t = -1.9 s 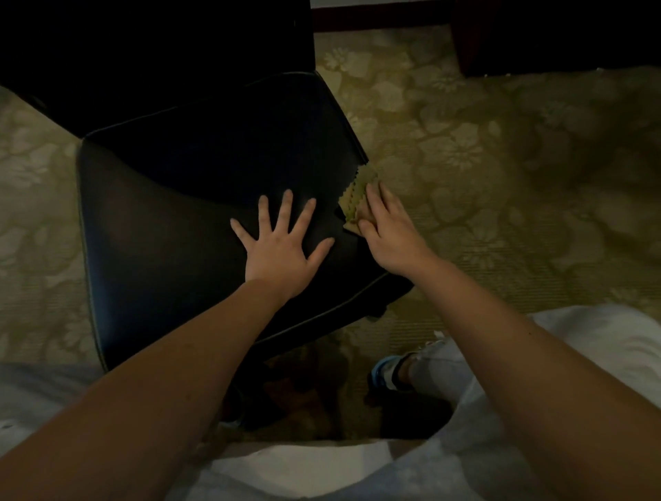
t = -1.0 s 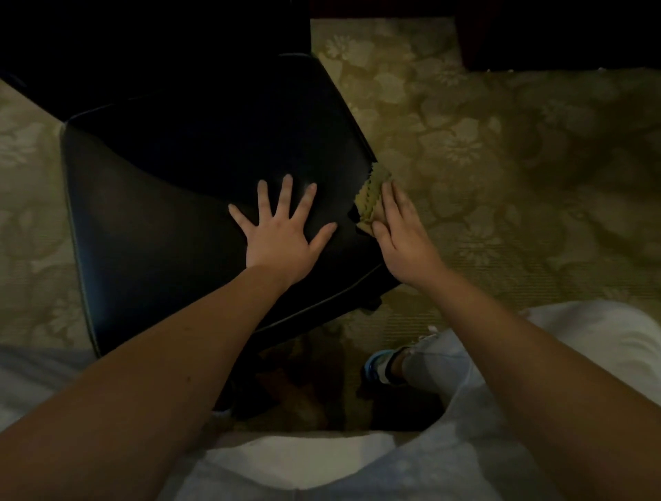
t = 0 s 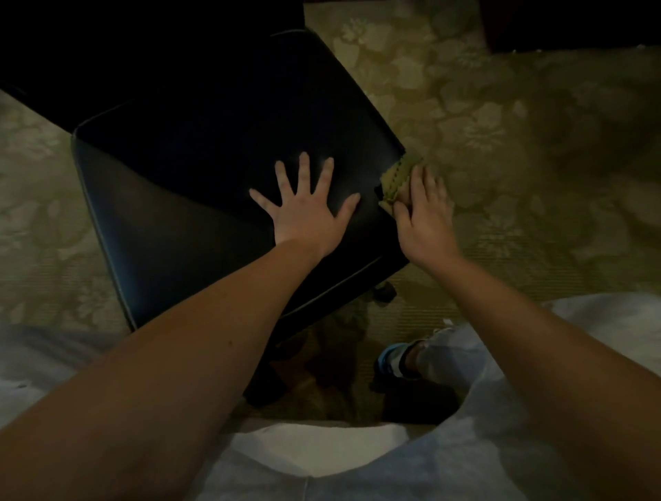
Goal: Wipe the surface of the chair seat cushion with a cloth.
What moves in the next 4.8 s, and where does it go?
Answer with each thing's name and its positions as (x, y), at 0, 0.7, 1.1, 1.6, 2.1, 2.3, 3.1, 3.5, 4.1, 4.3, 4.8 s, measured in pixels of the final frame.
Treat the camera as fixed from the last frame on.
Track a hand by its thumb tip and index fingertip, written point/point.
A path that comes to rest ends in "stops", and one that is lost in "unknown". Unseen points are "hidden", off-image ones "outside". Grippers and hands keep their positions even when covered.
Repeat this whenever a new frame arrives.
olive-green cleaning cloth: (404, 186) (412, 190) (413, 179) (419, 162) (421, 152) (422, 151) (401, 165) (406, 139) (388, 177) (388, 176) (382, 184)
black leather swivel chair: (238, 178) (246, 181) (248, 189) (246, 190) (244, 184) (242, 184) (249, 180) (246, 178) (246, 176) (246, 174) (249, 172)
left hand: (353, 192)/(326, 156) (354, 193)/(329, 154) (335, 226)/(336, 183) (342, 214)/(339, 173) (349, 205)/(341, 165) (350, 201)/(341, 161) (329, 214)/(328, 173) (336, 207)/(331, 169) (338, 204)/(332, 167) (337, 204)/(331, 166) (342, 194)/(333, 158)
right hand: (398, 199)/(420, 164) (400, 213)/(424, 178) (403, 199)/(430, 168) (407, 177)/(434, 149) (409, 165)/(430, 136) (405, 167)/(431, 139) (377, 193)/(402, 160) (389, 163)/(410, 133) (369, 209)/(388, 173) (369, 209)/(389, 173) (366, 213)/(386, 179)

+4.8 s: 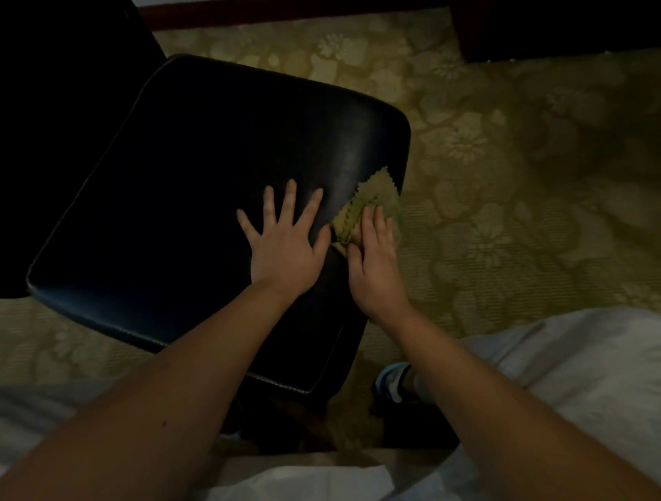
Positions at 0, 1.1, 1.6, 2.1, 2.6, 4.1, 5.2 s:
olive-green cleaning cloth: (368, 211) (365, 184) (370, 175) (356, 203) (359, 186) stops
left hand: (326, 224)/(315, 186) (306, 244)/(285, 197) (309, 238)/(290, 197) (311, 237)/(289, 196) (313, 234)/(291, 194) (311, 236)/(293, 195) (316, 226)/(295, 188)
right hand: (353, 241)/(371, 205) (354, 208)/(379, 178) (361, 195)/(382, 167) (345, 237)/(356, 195) (346, 219)/(358, 179) (346, 219)/(362, 178) (353, 212)/(360, 175)

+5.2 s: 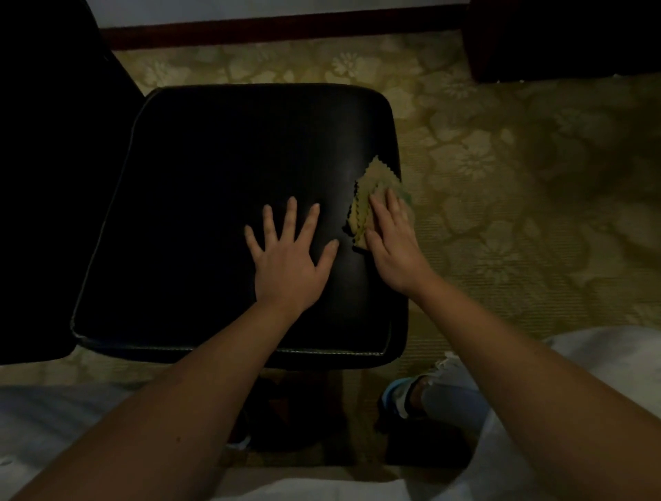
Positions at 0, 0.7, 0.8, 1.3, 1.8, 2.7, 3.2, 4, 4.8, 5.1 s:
olive-green cleaning cloth: (377, 201) (378, 205) (380, 204) (381, 216) (389, 243) (391, 237) (398, 254) (393, 257) (387, 267) (395, 250)
left hand: (333, 239)/(313, 202) (335, 233)/(313, 198) (336, 231)/(312, 197) (340, 234)/(320, 196) (343, 266)/(331, 215) (327, 293)/(315, 224) (327, 290)/(320, 228) (328, 293)/(317, 231) (330, 295)/(317, 232) (330, 289)/(319, 229)
right hand: (368, 227)/(375, 191) (371, 228)/(382, 195) (371, 226)/(383, 194) (377, 235)/(391, 203) (376, 268)/(388, 231) (379, 256)/(390, 222) (390, 275)/(401, 240) (383, 280)/(394, 242) (370, 295)/(382, 254) (385, 274)/(395, 237)

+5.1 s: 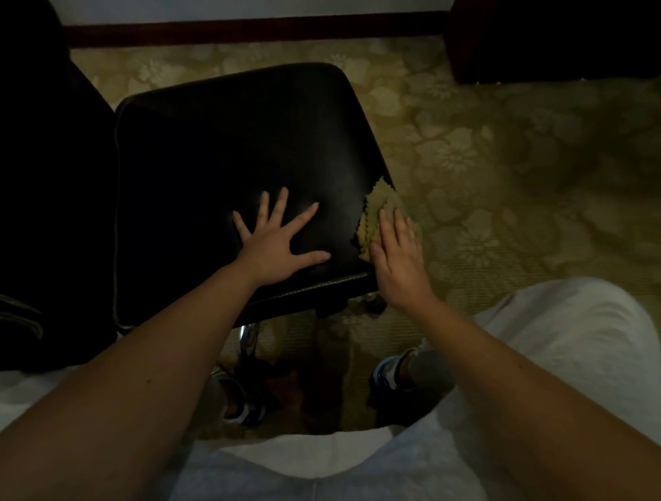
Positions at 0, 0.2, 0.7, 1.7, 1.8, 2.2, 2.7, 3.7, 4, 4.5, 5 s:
olive-green cleaning cloth: (384, 220) (380, 225) (391, 238) (374, 234) (367, 241) (370, 240) (359, 241) (341, 242) (371, 240) (353, 244) (371, 240)
left hand: (327, 255)/(316, 203) (326, 256)/(314, 204) (327, 255)/(314, 203) (295, 261)/(277, 215) (295, 262)/(277, 215) (292, 261)/(274, 215) (282, 269)/(268, 226) stops
right hand: (375, 241)/(384, 209) (366, 250)/(377, 216) (383, 264)/(393, 229) (372, 254)/(384, 219) (358, 264)/(369, 224) (368, 260)/(376, 222) (363, 271)/(359, 226) (330, 275)/(338, 236) (366, 268)/(377, 227) (349, 274)/(353, 235) (360, 267)/(369, 229)

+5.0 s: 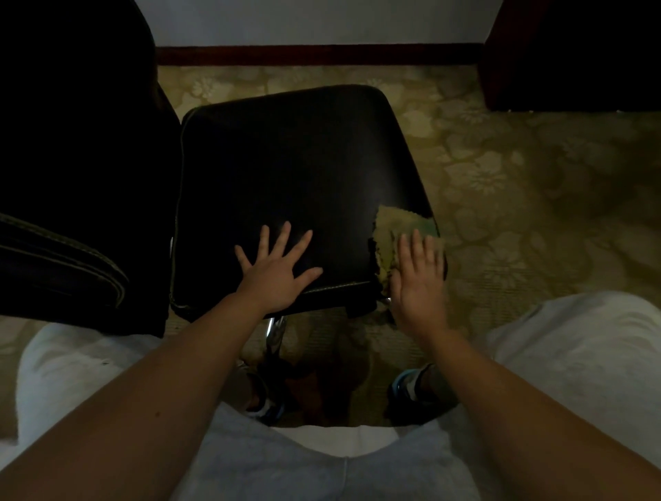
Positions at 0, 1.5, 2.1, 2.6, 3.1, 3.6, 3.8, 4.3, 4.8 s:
olive-green cleaning cloth: (406, 245) (337, 251) (338, 251) (325, 250) (343, 244) (343, 242) (319, 243) (321, 244) (334, 245)
left hand: (320, 267)/(308, 229) (283, 259)/(269, 225) (280, 257)/(272, 225) (273, 262)/(266, 229) (279, 263)/(269, 229) (278, 263)/(268, 229) (278, 263)/(268, 229) (271, 258)/(268, 230) (263, 250)/(268, 231)
right hand: (394, 269)/(404, 236) (334, 282)/(337, 247) (332, 278)/(337, 245) (312, 280)/(319, 244) (327, 271)/(339, 237) (327, 269)/(342, 237) (304, 269)/(317, 236) (305, 272)/(317, 239) (318, 272)/(336, 240)

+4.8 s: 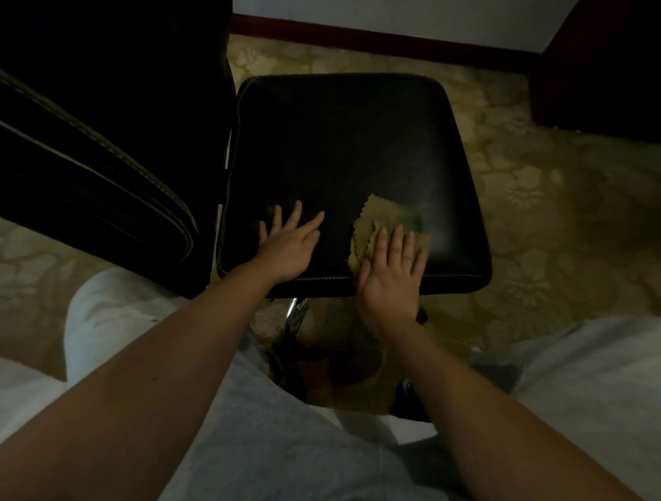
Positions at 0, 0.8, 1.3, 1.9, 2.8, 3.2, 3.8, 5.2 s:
olive-green cleaning cloth: (387, 234) (340, 233) (337, 235) (320, 249) (274, 249) (301, 249) (272, 250) (248, 255)
left hand: (315, 228)/(320, 211) (297, 210)/(299, 193) (371, 249)/(360, 214) (357, 262)/(341, 228) (307, 264)/(295, 228) (338, 261)/(321, 228) (307, 254)/(286, 225) (280, 250)/(250, 229)
right hand: (370, 259)/(388, 230) (324, 258)/(334, 222) (390, 223)/(389, 195) (379, 229)/(386, 201) (353, 224)/(356, 195) (356, 223)/(358, 193) (338, 218)/(342, 190) (323, 218)/(321, 191)

